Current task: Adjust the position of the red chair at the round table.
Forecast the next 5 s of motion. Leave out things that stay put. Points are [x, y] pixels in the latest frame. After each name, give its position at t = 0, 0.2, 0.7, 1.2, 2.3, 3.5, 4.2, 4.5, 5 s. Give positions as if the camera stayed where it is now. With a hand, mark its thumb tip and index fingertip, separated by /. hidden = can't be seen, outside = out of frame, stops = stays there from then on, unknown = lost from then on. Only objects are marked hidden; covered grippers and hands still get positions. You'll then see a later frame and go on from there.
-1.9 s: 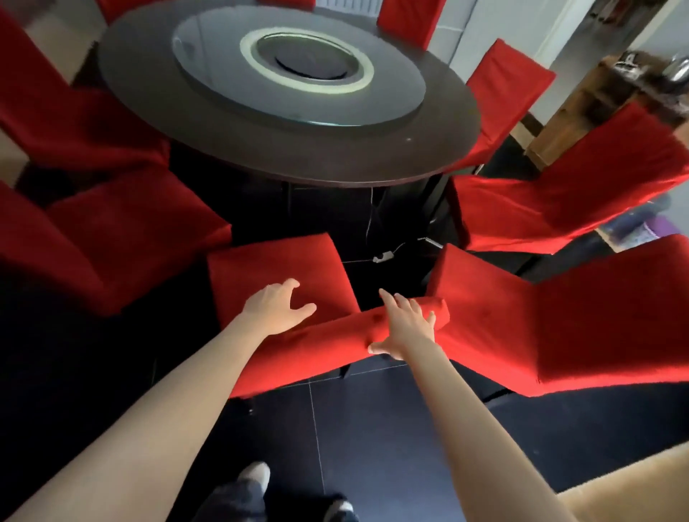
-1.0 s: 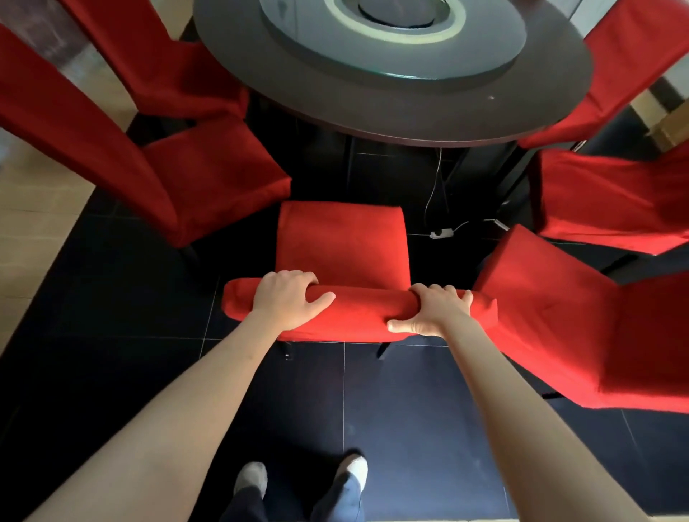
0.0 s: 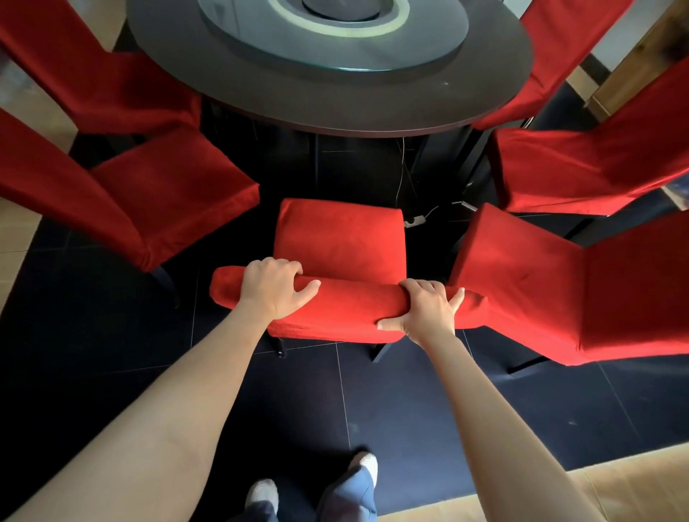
red fabric-covered chair: [576, 296] [576, 296] [576, 296] [576, 296] [576, 296] [576, 296] [576, 296] [576, 285] [572, 281]
left hand: [317, 278]/[297, 271] [320, 266]/[300, 260] [319, 264]/[300, 261] [320, 264]/[301, 262] [527, 230]/[500, 210] outside outside outside outside
right hand: [373, 324]/[399, 284] [375, 313]/[399, 276] [374, 309]/[401, 269] [375, 308]/[402, 265] [624, 267]/[665, 227] outside outside outside outside

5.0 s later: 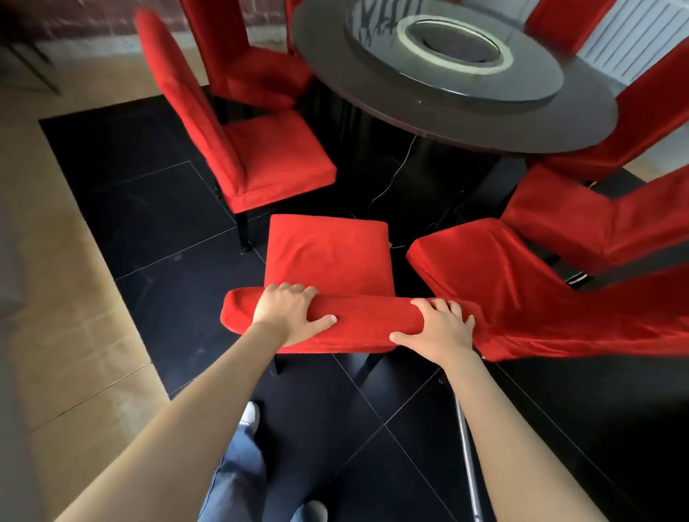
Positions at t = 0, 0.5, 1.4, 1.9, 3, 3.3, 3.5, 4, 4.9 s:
red fabric-covered chair: [339, 301] [345, 305] [349, 283] [351, 276] [353, 258] [355, 257] [355, 259] [355, 267] [363, 265]
left hand: [335, 316]/[315, 291] [326, 316]/[308, 290] [330, 272]/[312, 252] [324, 254]/[315, 238] [316, 216]/[312, 203] [319, 213]/[314, 202] [316, 213]/[314, 202] [306, 220]/[306, 203] [321, 217]/[318, 202]
right hand: [390, 332]/[412, 299] [381, 342]/[407, 309] [379, 299]/[410, 276] [372, 283]/[406, 271] [354, 243]/[394, 242] [358, 239]/[397, 245] [355, 241]/[395, 249] [339, 250]/[383, 262] [361, 250]/[397, 243]

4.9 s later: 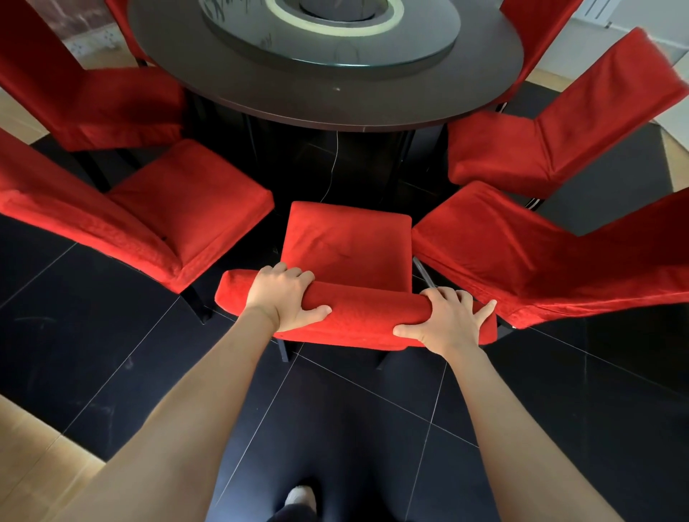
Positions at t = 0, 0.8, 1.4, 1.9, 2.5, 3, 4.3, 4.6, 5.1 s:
red fabric-covered chair: [353, 291] [323, 288] stops
red chair with wrinkled cover: [544, 264] [544, 264] [544, 264] [544, 264] [544, 264] [536, 249] [541, 255] [540, 254] [537, 246]
left hand: [327, 306]/[306, 280] [436, 299]/[416, 259] outside outside outside outside outside outside outside
right hand: [391, 325]/[419, 291] [551, 326]/[586, 289] outside outside outside outside outside outside outside

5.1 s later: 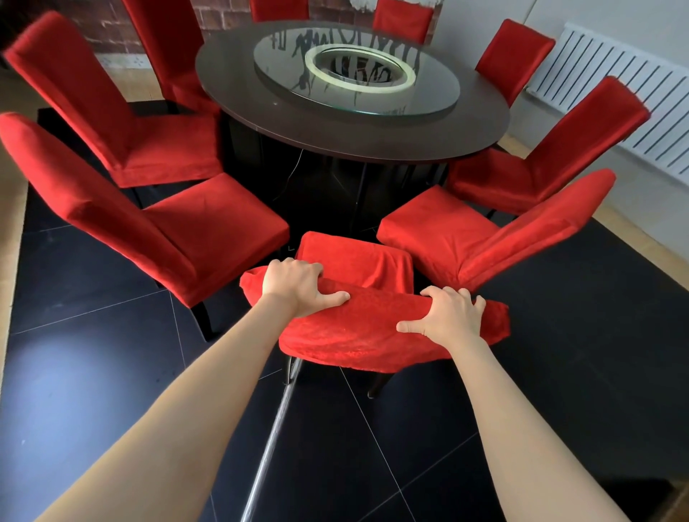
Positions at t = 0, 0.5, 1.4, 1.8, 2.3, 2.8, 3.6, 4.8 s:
red chair with wrinkled cover: [364, 308] [360, 309] [336, 327] stops
left hand: [347, 293]/[313, 279] [345, 292]/[320, 261] [553, 267]/[522, 235] [585, 237]/[554, 213] [605, 202]/[576, 185] [610, 201]/[578, 190] [581, 200]/[549, 203] [591, 205]/[567, 219]
right hand: [392, 321]/[423, 291] [391, 321]/[429, 278] [619, 274]/[644, 242] [638, 247]/[658, 217] [642, 214]/[651, 183] [622, 202]/[616, 173] [594, 206]/[564, 188] [613, 219]/[592, 204]

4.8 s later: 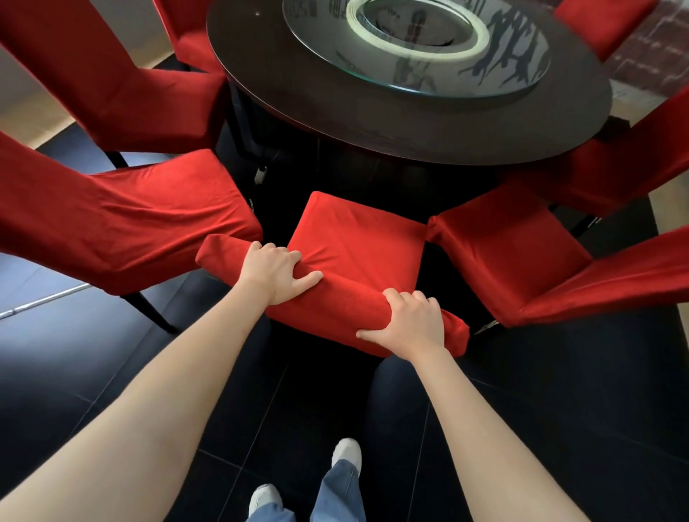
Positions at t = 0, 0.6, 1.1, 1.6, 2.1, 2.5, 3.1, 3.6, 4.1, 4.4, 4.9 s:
red fabric-covered chair: [344, 285] [364, 288] [363, 304] [365, 305] [364, 298] [367, 297] [348, 283] stops
left hand: [320, 271]/[290, 269] [370, 293]/[330, 292] [398, 334]/[354, 330] [396, 336]/[354, 325] [397, 320]/[356, 309] [396, 320]/[353, 306] [222, 293]/[185, 262] outside outside outside outside
right hand: [355, 329]/[386, 297] [414, 343]/[431, 305] [450, 371]/[467, 330] [448, 377]/[474, 340] [449, 362]/[475, 326] [449, 364]/[467, 320] [302, 324]/[316, 243] [74, 269]/[99, 187] outside outside outside

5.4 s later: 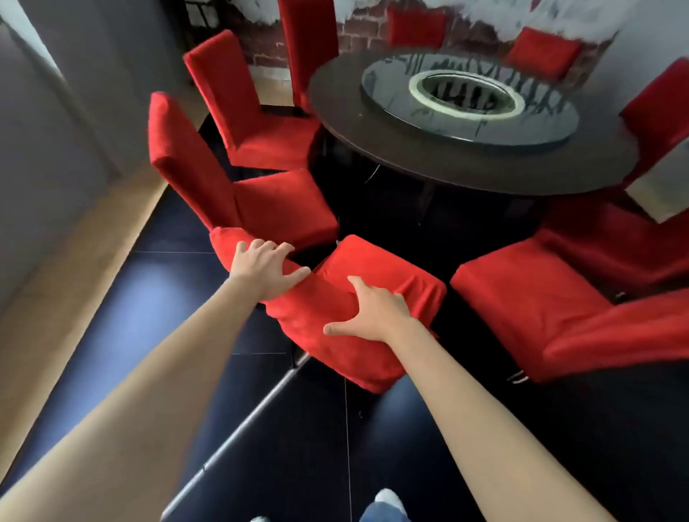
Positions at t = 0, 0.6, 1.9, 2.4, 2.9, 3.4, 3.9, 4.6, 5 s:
red chair with wrinkled cover: [339, 307] [346, 306] [352, 303] [361, 304] [373, 309] [380, 312] stops
left hand: [307, 267]/[289, 246] [312, 261]/[293, 256] [322, 257]/[291, 264] [333, 265]/[304, 268] [355, 301]/[329, 276] [372, 306]/[336, 291] [389, 306]/[350, 293] [378, 304]/[342, 293] [377, 304]/[341, 295]
right hand: [322, 327]/[351, 276] [340, 327]/[372, 301] [360, 318]/[387, 298] [377, 321]/[407, 304] [402, 335]/[429, 311] [419, 338]/[443, 312] [434, 335]/[461, 311] [430, 336]/[454, 310] [429, 337]/[451, 310]

